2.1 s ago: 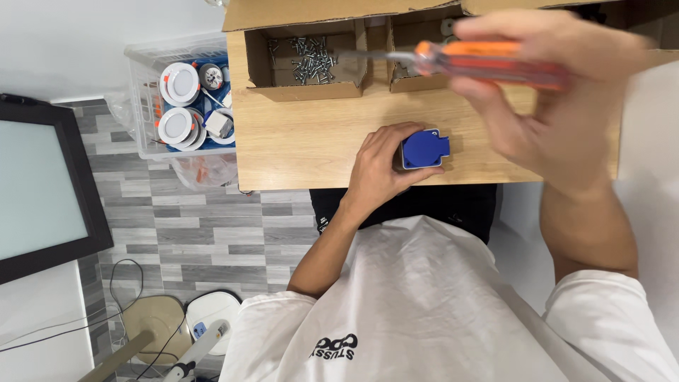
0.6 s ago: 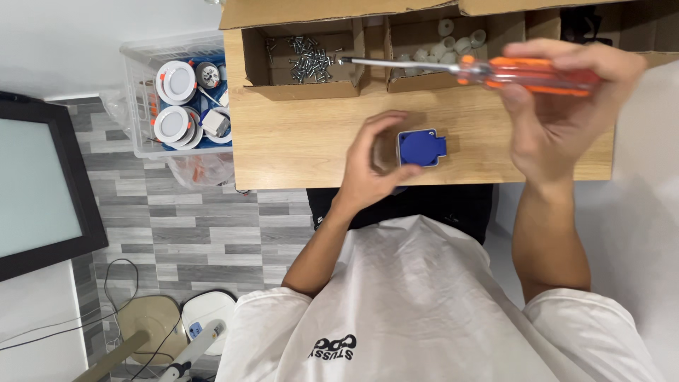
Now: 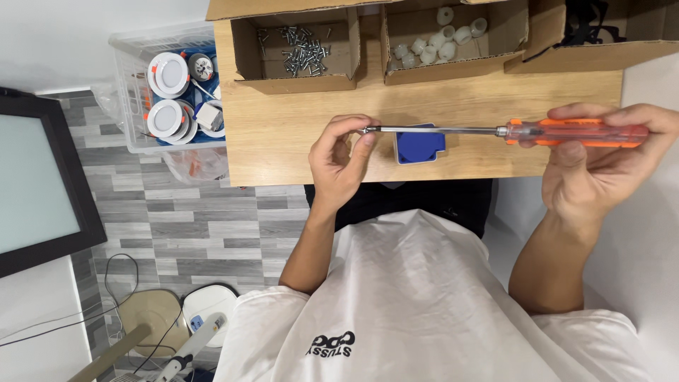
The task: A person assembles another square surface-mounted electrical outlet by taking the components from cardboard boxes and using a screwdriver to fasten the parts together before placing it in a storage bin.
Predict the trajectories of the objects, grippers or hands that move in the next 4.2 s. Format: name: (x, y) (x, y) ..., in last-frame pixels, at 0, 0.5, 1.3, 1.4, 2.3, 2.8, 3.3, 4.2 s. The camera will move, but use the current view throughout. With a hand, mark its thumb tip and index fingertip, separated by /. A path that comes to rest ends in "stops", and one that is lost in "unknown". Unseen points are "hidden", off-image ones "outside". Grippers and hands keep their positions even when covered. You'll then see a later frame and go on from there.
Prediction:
orange-handled screwdriver: (522, 133) (535, 149) (579, 146) (577, 142) (547, 145) (527, 159) (525, 141) (514, 142)
small silver screw: (363, 131) (377, 145) (437, 161) (436, 156) (435, 154) stops
left hand: (371, 135)/(368, 123) (383, 149)/(382, 141) (423, 163)/(430, 151) (419, 161)/(430, 151) (425, 163)/(425, 150) (428, 178)/(424, 141) stops
right hand: (571, 143)/(617, 122) (576, 163)/(626, 142) (627, 136)/(628, 121) (620, 129)/(618, 117) (475, 125)/(606, 79) (561, 177)/(567, 117) (464, 166)/(561, 101) (451, 161)/(541, 100)

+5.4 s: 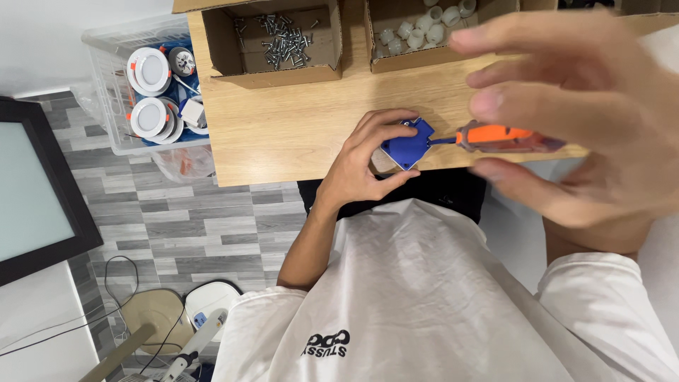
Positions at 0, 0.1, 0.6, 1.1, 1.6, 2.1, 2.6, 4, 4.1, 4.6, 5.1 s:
orange-handled screwdriver: (490, 136) (491, 143) (497, 125) (493, 150) (489, 132) (496, 176) (482, 156) (485, 144) (480, 134) (480, 114) (467, 43)
small silver screw: (428, 142) (428, 143) (429, 143) (430, 142) (430, 143) (429, 144) (428, 145) (427, 138) (423, 137) (417, 127) (426, 123)
right hand: (476, 161)/(485, 103) (511, 150)/(485, 120) (433, 128)/(519, 100) (525, 152)/(483, 121) (435, 139)/(494, 90) (503, 164)/(473, 143) (420, 174)/(485, 126) (500, 143)/(477, 122) (463, 171)/(483, 106) (467, 135)/(534, 44) (493, 42)/outside

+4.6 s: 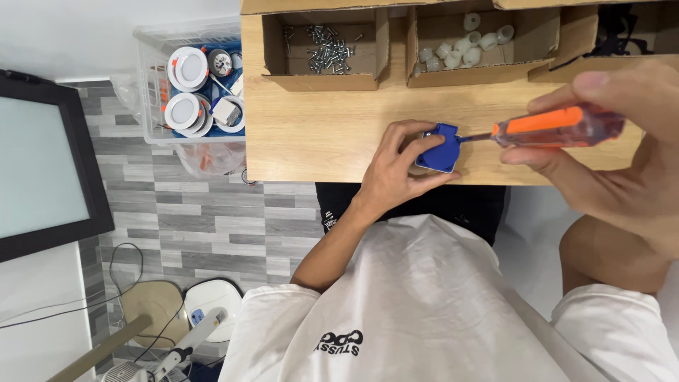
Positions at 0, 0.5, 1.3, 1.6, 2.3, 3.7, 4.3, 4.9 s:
orange-handled screwdriver: (525, 131) (516, 66) (432, 39) (514, 94) (524, 187) (513, 220) (509, 227) (600, 217)
small silver screw: hidden hidden hidden (345, 73) (375, 174) (377, 209) (382, 210) (426, 212)
left hand: (459, 177)/(440, 138) (459, 176)/(441, 139) (459, 179)/(440, 138) (428, 178)/(409, 140) (379, 172)/(375, 167) (379, 211)/(378, 205) (386, 210)/(385, 206) (426, 217)/(426, 199)
right hand: (508, 149)/(585, 70) (540, 67)/(592, 23) (442, 45)/(494, 20) (553, 99)/(624, 93) (567, 202)/(626, 190) (553, 234)/(594, 225) (541, 241)/(576, 228) outside

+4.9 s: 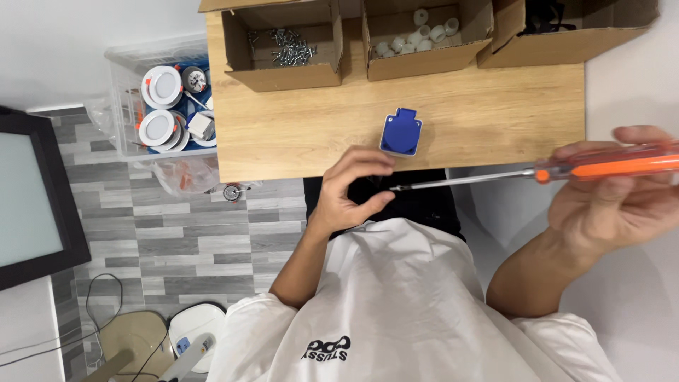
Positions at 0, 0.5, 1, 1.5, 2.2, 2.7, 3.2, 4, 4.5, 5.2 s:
orange-handled screwdriver: (552, 171) (545, 117) (518, 107) (499, 106) (507, 117) (500, 121) (498, 129) (492, 133) (484, 140) (484, 130)
small silver screw: (394, 189) (415, 145) (414, 136) (415, 140) stops
left hand: (392, 191)/(390, 174) (396, 152)/(413, 113) (405, 151)/(408, 111) (403, 154)/(408, 112) stops
right hand: (623, 171)/(656, 148) (612, 111)/(586, 97) (532, 104)/(543, 82) (475, 124)/(555, 39) (452, 133)/(535, 67) (500, 139)/(529, 56) (439, 149)/(537, 87) (453, 157)/(520, 79) (490, 148)/(510, 91) (495, 147)/(507, 76)

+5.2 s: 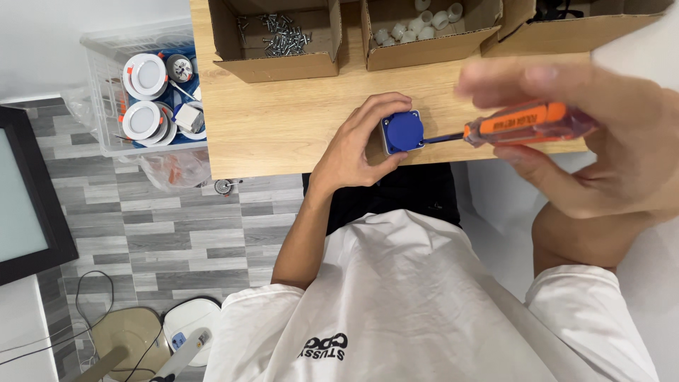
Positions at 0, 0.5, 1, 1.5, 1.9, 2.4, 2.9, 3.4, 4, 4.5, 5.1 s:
orange-handled screwdriver: (496, 128) (489, 128) (489, 132) (499, 120) (493, 130) (498, 123) (491, 137) (492, 132) (481, 103) (474, 78) (494, 95)
small silver screw: (415, 114) (415, 113) (415, 112) (415, 113) (415, 114) (413, 114) (414, 114) (415, 114) (402, 103) (389, 116) (378, 128)
small silver screw: (421, 142) (420, 142) (420, 141) (421, 142) (421, 143) (420, 143) (420, 142) (421, 143) (415, 123) (399, 103) (397, 103)
left hand: (406, 153)/(410, 108) (406, 153)/(410, 108) (407, 153)/(409, 107) (408, 152)/(410, 107) (406, 153)/(409, 109) (407, 154)/(408, 109) (408, 154)/(409, 109) (412, 155)/(410, 108) (414, 158)/(400, 106) (415, 155)/(393, 109) (414, 155)/(394, 111)
right hand: (505, 147)/(527, 72) (461, 146)/(509, 92) (481, 147)/(503, 103) (444, 116)/(533, 77) (507, 144)/(515, 79) (440, 141)/(538, 72) (493, 144)/(509, 97) (434, 142)/(520, 114) (467, 131)/(530, 46) (476, 99)/outside (474, 113)/(491, 74)

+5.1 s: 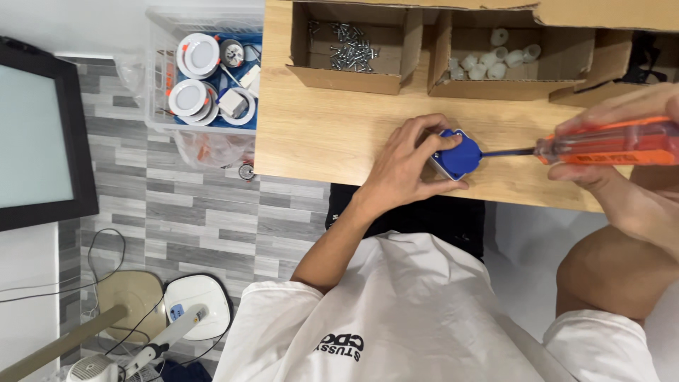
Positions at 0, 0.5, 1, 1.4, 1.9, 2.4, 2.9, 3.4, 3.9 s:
orange-handled screwdriver: (573, 149) (576, 148) (622, 85) (397, 38) (370, 31) (459, 54) (568, 156) (547, 196) (542, 219)
small silver screw: hidden hidden hidden hidden hidden (320, 15) (408, 106) (391, 172) (394, 189)
left hand: (466, 188)/(455, 141) (476, 174)/(455, 139) (473, 171)/(453, 138) (469, 172)/(454, 135) (471, 171)/(455, 137) (474, 182)/(455, 137) (380, 143)/(377, 120) (401, 176)/(394, 169) (401, 193)/(395, 186)
right hand: (547, 162)/(573, 127) (549, 143)/(623, 135) outside/(660, 99) (416, 51)/(444, 35) (383, 43)/(398, 26) (487, 73)/(537, 69) (622, 181)/(675, 176) (598, 211)/(648, 206) (587, 247)/(636, 234)

